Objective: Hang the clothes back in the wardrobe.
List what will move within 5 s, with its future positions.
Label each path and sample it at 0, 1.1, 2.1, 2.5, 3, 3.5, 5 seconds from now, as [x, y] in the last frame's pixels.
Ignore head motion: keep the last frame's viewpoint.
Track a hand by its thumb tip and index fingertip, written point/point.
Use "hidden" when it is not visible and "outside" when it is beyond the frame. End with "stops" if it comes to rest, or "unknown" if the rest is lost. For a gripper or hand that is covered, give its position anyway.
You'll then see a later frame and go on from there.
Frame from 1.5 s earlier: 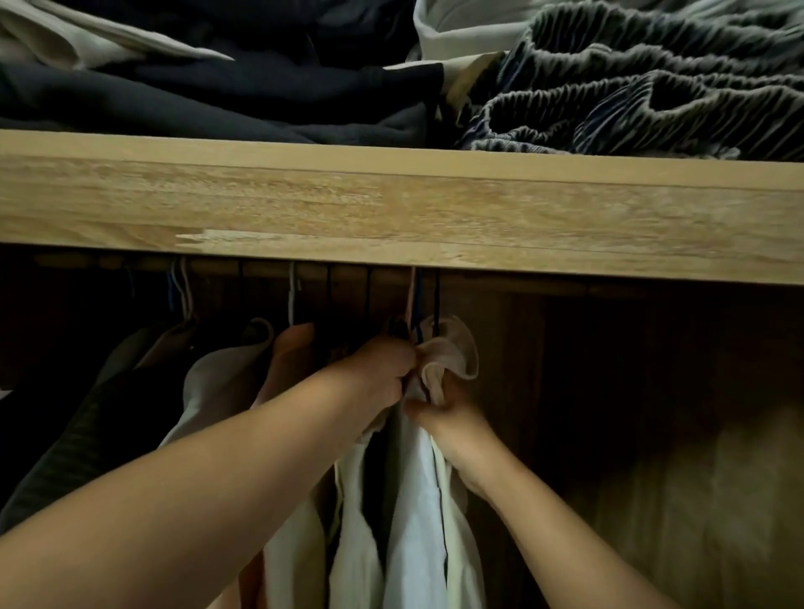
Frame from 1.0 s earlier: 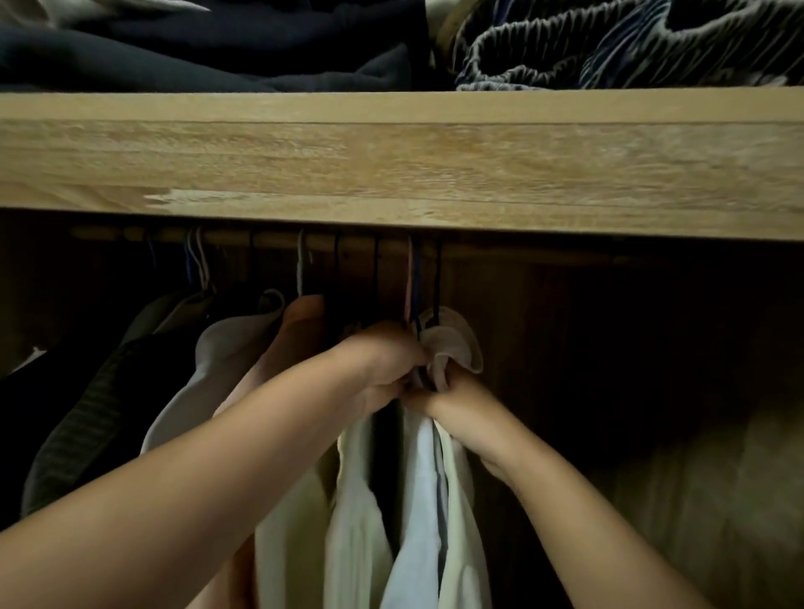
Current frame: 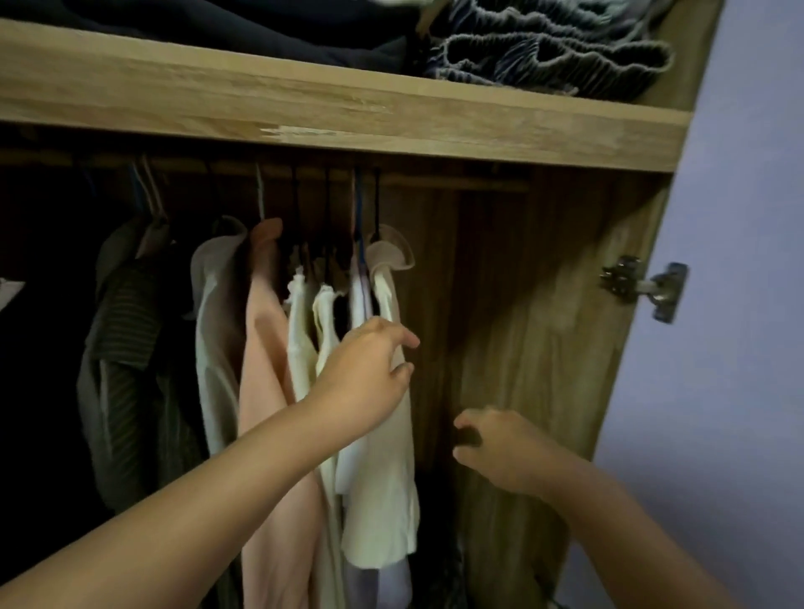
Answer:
left hand: [413, 353]/[424, 328] outside unknown
right hand: [448, 437]/[446, 407] outside unknown

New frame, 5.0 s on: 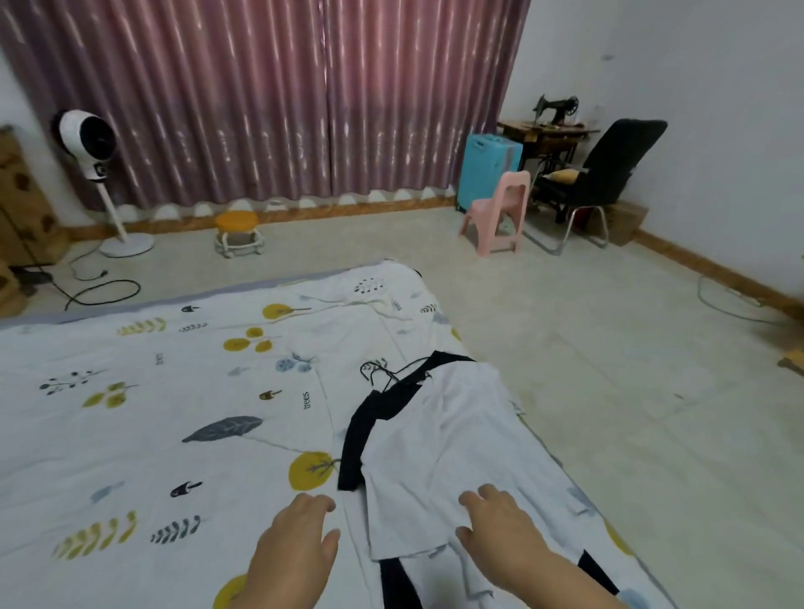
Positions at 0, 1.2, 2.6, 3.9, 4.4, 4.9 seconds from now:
white and black T-shirts on hangers: [459, 471] [480, 477] hidden hidden hidden hidden
left hand: [343, 508]/[341, 480] [405, 428]/[399, 435] unknown
right hand: [456, 514]/[457, 489] [408, 501]/[405, 485] unknown

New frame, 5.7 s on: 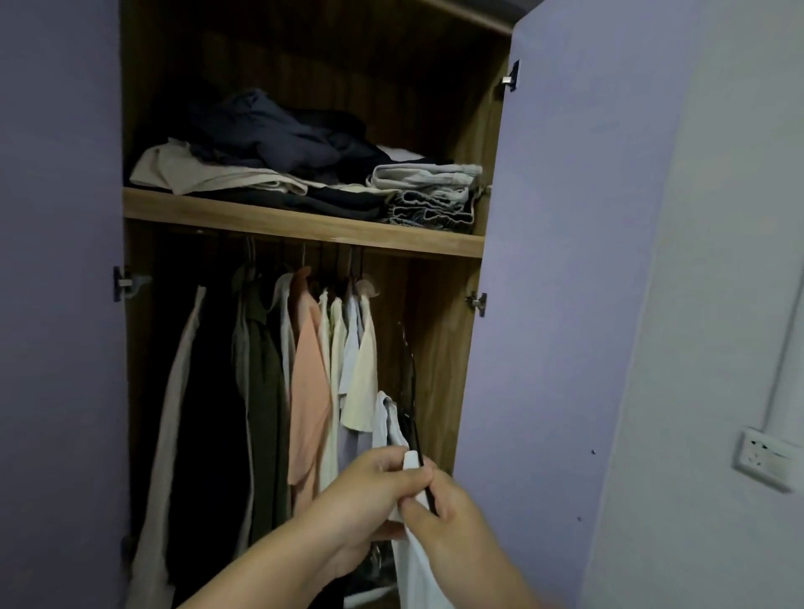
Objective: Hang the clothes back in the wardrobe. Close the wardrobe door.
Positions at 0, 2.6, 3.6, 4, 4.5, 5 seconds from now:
white and black T-shirts on hangers: [408, 515] [394, 362] stops
white and lilac wardrobe door: [60, 301] [60, 301] [60, 301] [60, 301] [60, 301] [8, 305]
left hand: [434, 468]/[450, 485] [392, 290]/[390, 291] [363, 360]/[357, 356] [284, 408]/[276, 403] [9, 483]/[6, 475] outside
right hand: [402, 479]/[409, 430] [401, 299]/[400, 295] [399, 370]/[392, 365] [330, 412]/[324, 408] [120, 491]/[115, 496] outside

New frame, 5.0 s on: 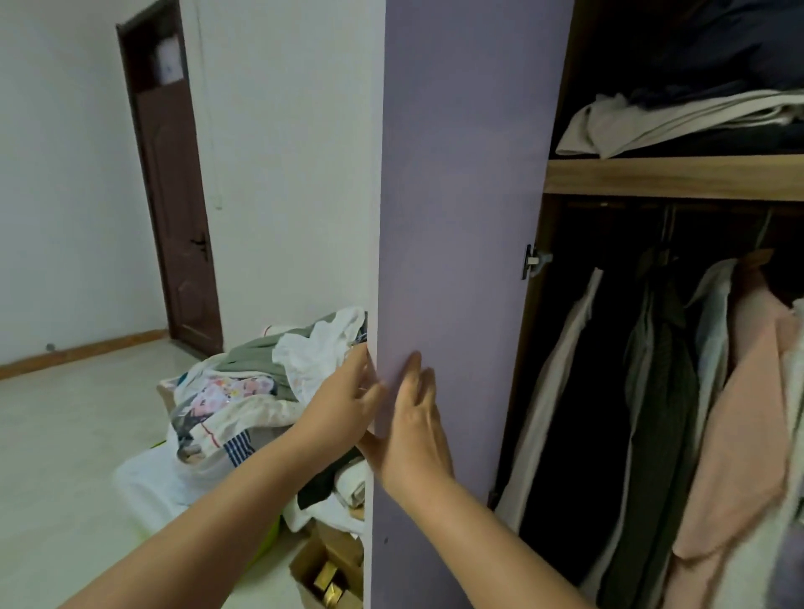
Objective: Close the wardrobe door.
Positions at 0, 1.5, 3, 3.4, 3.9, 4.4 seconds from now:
white and lilac wardrobe door: [452, 276] [646, 308] [613, 305] stops
left hand: [390, 380]/[402, 356] [689, 465]/[686, 443] outside outside outside outside
right hand: [349, 418]/[419, 347] [786, 454]/[797, 455] outside unknown

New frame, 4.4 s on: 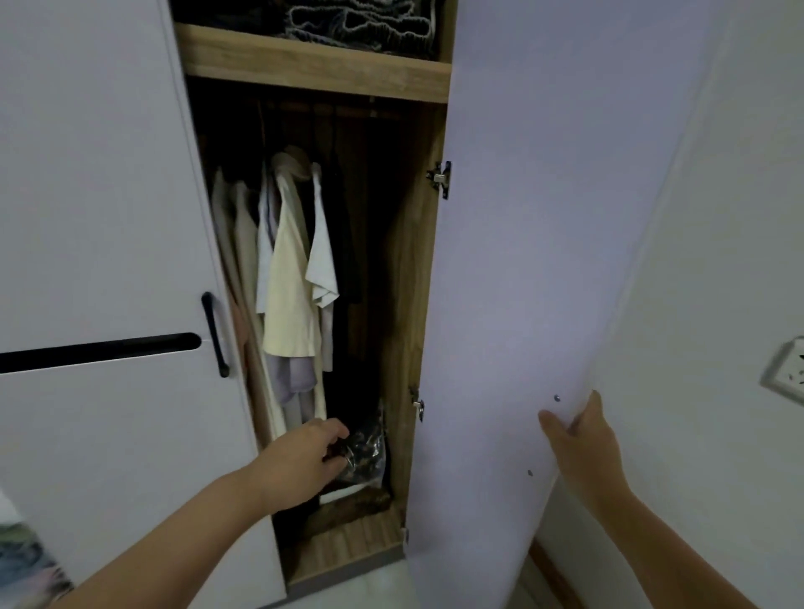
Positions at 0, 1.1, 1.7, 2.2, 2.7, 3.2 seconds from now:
white and lilac wardrobe door: [534, 289] [349, 222] [337, 193] [330, 193] [331, 198] [336, 197]
left hand: [347, 450]/[352, 425] [70, 427]/[91, 403] [91, 389]/[93, 371] [111, 392]/[111, 375] [127, 399]/[125, 382] [105, 409]/[105, 391]
right hand: [541, 412]/[561, 396] [260, 382]/[291, 366] [224, 345]/[252, 326] [214, 336]/[247, 313] [221, 338]/[251, 308] [235, 355]/[250, 329]

